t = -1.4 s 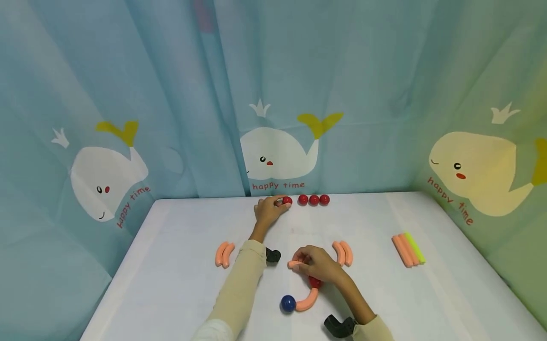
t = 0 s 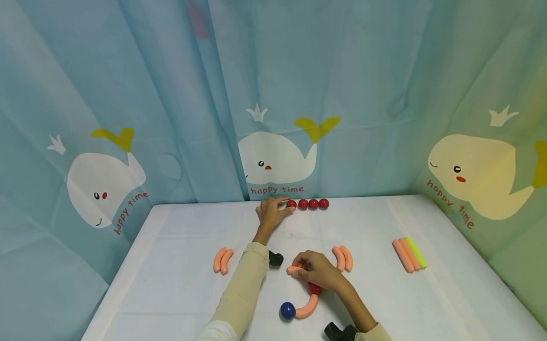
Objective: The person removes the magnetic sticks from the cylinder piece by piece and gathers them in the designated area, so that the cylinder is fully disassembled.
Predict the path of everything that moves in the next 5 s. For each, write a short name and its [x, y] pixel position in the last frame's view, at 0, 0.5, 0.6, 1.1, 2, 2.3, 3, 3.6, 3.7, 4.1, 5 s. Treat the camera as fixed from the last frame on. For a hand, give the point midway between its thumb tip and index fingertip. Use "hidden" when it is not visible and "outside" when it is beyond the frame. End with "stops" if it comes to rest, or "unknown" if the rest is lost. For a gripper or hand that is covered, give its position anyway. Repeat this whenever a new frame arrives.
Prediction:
curved pink magnetic stick: [300, 271] [300, 271] [300, 271] [299, 271] [299, 272] [299, 272] [299, 272] [299, 272] [299, 272] [299, 272] [276, 272]
red magnetic ball: [315, 288] [315, 288] [315, 288] [315, 288] [315, 288] [315, 288] [315, 288] [315, 288] [313, 286] [306, 278] [293, 263]
curved pink magnetic stick: [309, 308] [309, 308] [309, 308] [309, 308] [309, 308] [309, 308] [309, 308] [309, 308] [309, 308] [310, 303] [307, 285]
blue magnetic ball: [288, 311] [288, 311] [288, 311] [288, 311] [288, 311] [288, 311] [288, 311] [288, 311] [288, 311] [288, 311] [303, 300]
left hand: [302, 203] [303, 205] [304, 205] [304, 205] [303, 206] [304, 205] [302, 204] [290, 233] [290, 240] [288, 255] [288, 261]
right hand: [304, 270] [303, 272] [303, 272] [302, 272] [303, 272] [302, 271] [303, 272] [318, 280] [320, 285] [323, 283] [303, 263]

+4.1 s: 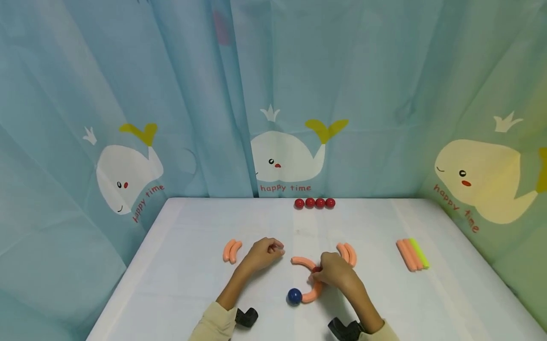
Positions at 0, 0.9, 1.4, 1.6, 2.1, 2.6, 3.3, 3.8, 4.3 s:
curved pink magnetic stick: [304, 261] [282, 263] [281, 263] [281, 262] [280, 263] [280, 264] [262, 247] [222, 238] [217, 245]
red magnetic ball: [311, 272] [299, 256] stops
curved pink magnetic stick: [314, 294] [311, 277] stops
blue magnetic ball: [294, 296] [308, 291] [308, 290] [308, 290] [306, 289] stops
left hand: [294, 249] [294, 255] [296, 261] [296, 262] [295, 263] [293, 266] [274, 249] [233, 238] [228, 243]
right hand: [326, 276] [308, 257] stops

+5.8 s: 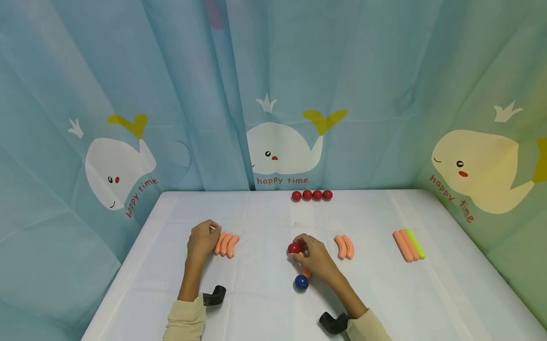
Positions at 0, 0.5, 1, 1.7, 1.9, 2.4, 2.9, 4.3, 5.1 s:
red magnetic ball: [293, 249] [293, 249] [294, 251] [289, 252] [288, 252] [288, 252] [282, 242] [284, 197] [286, 196]
left hand: [231, 228] [272, 231] [301, 247] [302, 252] [302, 253] [301, 252] [295, 241] [295, 197] [296, 196]
right hand: [303, 250] [305, 251] [312, 260] [308, 257] stops

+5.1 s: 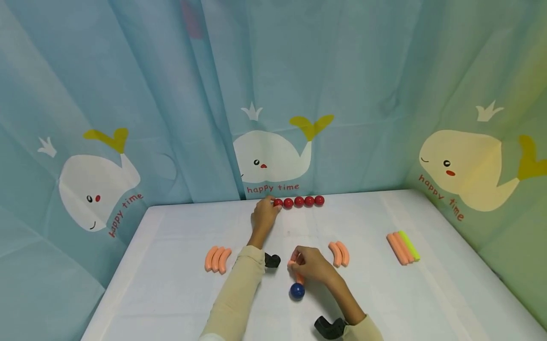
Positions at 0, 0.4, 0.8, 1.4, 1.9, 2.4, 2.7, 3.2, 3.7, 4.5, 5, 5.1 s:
blue magnetic ball: [297, 291] [295, 291] [295, 291] [295, 290] [295, 290] [295, 290] [295, 290] [294, 291] [292, 288] [283, 277] [281, 264] [281, 263]
left hand: [288, 203] [288, 203] [288, 203] [286, 204] [289, 204] [288, 204] [288, 204] [287, 205] [279, 208] [283, 236] [284, 248] [285, 249]
right hand: [302, 266] [302, 265] [302, 265] [302, 265] [303, 265] [303, 264] [303, 264] [302, 265] [302, 263] [304, 256] [312, 255] [314, 255]

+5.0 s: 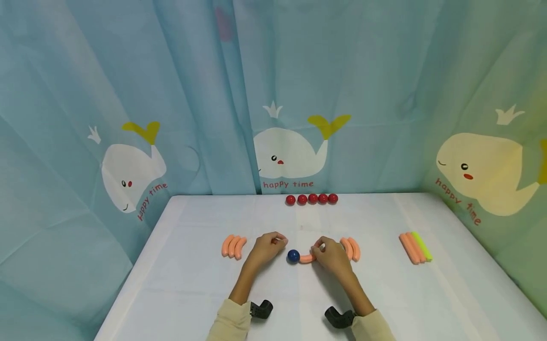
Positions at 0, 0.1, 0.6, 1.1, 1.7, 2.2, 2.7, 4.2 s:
blue magnetic ball: [293, 256] [293, 254] [294, 254] [294, 253] [294, 252] [295, 251] [290, 247] [278, 209]
left hand: [297, 241] [298, 242] [303, 246] [308, 252] [308, 251] [308, 249] [304, 245] [291, 209]
right hand: [324, 249] [325, 249] [320, 248] [314, 258] stops

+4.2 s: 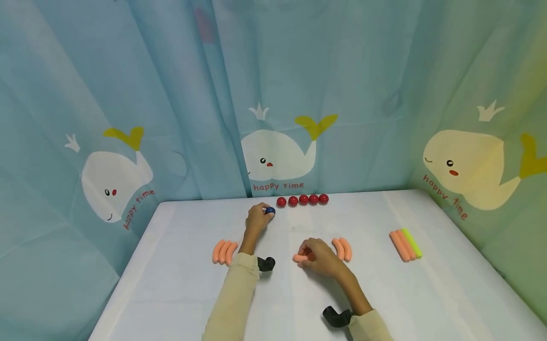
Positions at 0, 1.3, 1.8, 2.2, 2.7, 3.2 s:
left hand: [282, 211] [282, 200] [282, 200] [280, 201] [274, 202] unknown

